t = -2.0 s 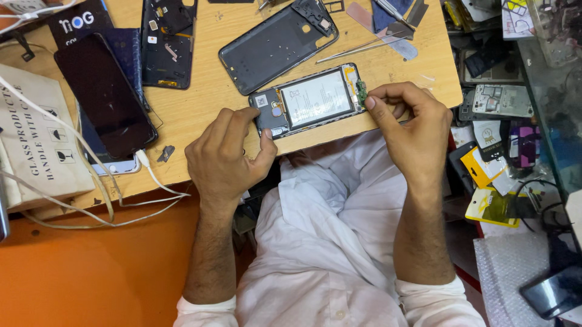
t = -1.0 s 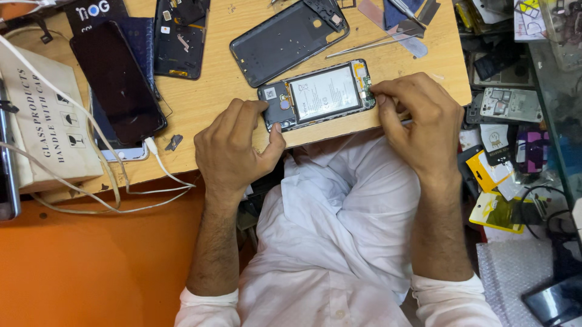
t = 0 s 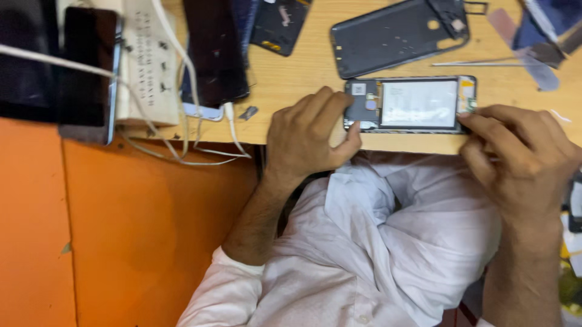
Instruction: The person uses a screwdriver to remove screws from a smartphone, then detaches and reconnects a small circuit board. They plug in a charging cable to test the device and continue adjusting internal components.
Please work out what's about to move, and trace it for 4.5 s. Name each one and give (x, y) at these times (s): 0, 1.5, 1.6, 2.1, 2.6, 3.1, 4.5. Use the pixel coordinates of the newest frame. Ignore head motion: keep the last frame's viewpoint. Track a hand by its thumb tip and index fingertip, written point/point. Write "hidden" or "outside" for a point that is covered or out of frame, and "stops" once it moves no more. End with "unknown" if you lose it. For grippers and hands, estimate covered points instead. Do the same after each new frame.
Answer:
opened smartphone with exposed battery: (411, 104) (414, 121) (413, 120) (405, 95) (406, 88) (396, 85) (406, 85)
small green circuit board: (471, 106) (477, 107) (475, 107) (462, 93) (454, 94) (445, 94) (441, 82)
left hand: (355, 123)/(347, 101) (363, 142)/(353, 123) (365, 143)/(353, 121) (368, 125)/(349, 101) (367, 112)/(356, 90) (360, 110)/(349, 90) (368, 115)/(360, 97)
right hand: (475, 129)/(469, 119) (461, 141)/(476, 128) (456, 140)/(474, 127) (429, 124)/(463, 108) (437, 131)/(460, 105) (451, 119)/(472, 92) (492, 112)/(494, 102)

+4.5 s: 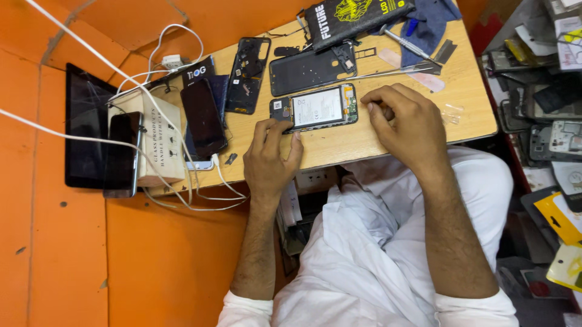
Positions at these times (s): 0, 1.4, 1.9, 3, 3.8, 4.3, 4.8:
opened smartphone with exposed battery: (313, 109) (303, 107) (299, 112) (306, 108) stops
left hand: (297, 134)/(288, 124) (290, 136)/(280, 126) (291, 138)/(279, 128) (334, 112)/(326, 112) (346, 104)/(334, 96) (344, 107)/(338, 95) (347, 105)/(341, 89)
right hand: (371, 107)/(368, 100) (358, 101)/(360, 96) (357, 103)/(359, 99) (360, 104)/(361, 97) (354, 105)/(355, 100) stops

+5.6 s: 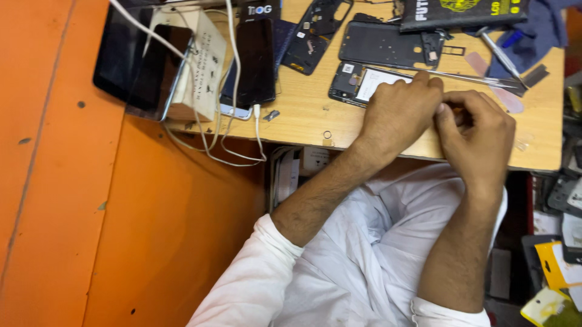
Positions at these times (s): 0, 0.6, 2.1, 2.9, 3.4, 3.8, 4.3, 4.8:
opened smartphone with exposed battery: (382, 89) (394, 91) (405, 91) (400, 97) (396, 97) (393, 98) (393, 100) (390, 103)
small green circuit board: (428, 102) (428, 102) (435, 115) (464, 112) (464, 112) (464, 112) hidden hidden
small green circuit board: hidden hidden hidden hidden hidden (462, 54) (426, 99) (420, 102)
left hand: (432, 103)/(423, 89) (440, 118)/(426, 95) (446, 125)/(436, 112) (408, 110)/(388, 110) (404, 109)/(384, 111) (400, 113)/(383, 111) (399, 117)/(386, 108) (398, 119)/(384, 109)
right hand: (439, 107)/(443, 102) (454, 113)/(450, 105) (451, 115)/(454, 101) (484, 53)/(486, 47) (463, 48)/(470, 44) (476, 67)/(481, 62) (430, 108)/(444, 103) (428, 104)/(439, 95)

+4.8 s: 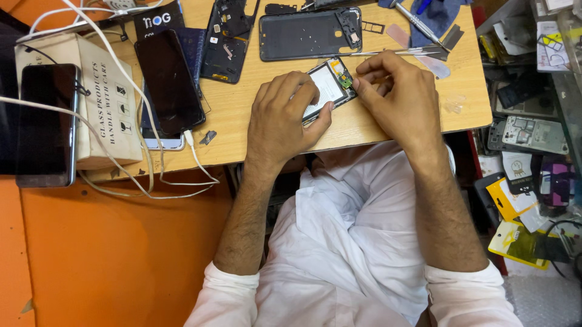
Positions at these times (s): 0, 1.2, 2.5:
small green circuit board: (346, 82) (361, 81) (350, 86)
left hand: (328, 107)/(312, 101) (336, 116)/(312, 74) (332, 114)/(309, 82)
right hand: (355, 82)/(362, 70) (369, 75)/(363, 65) (358, 85)/(362, 76)

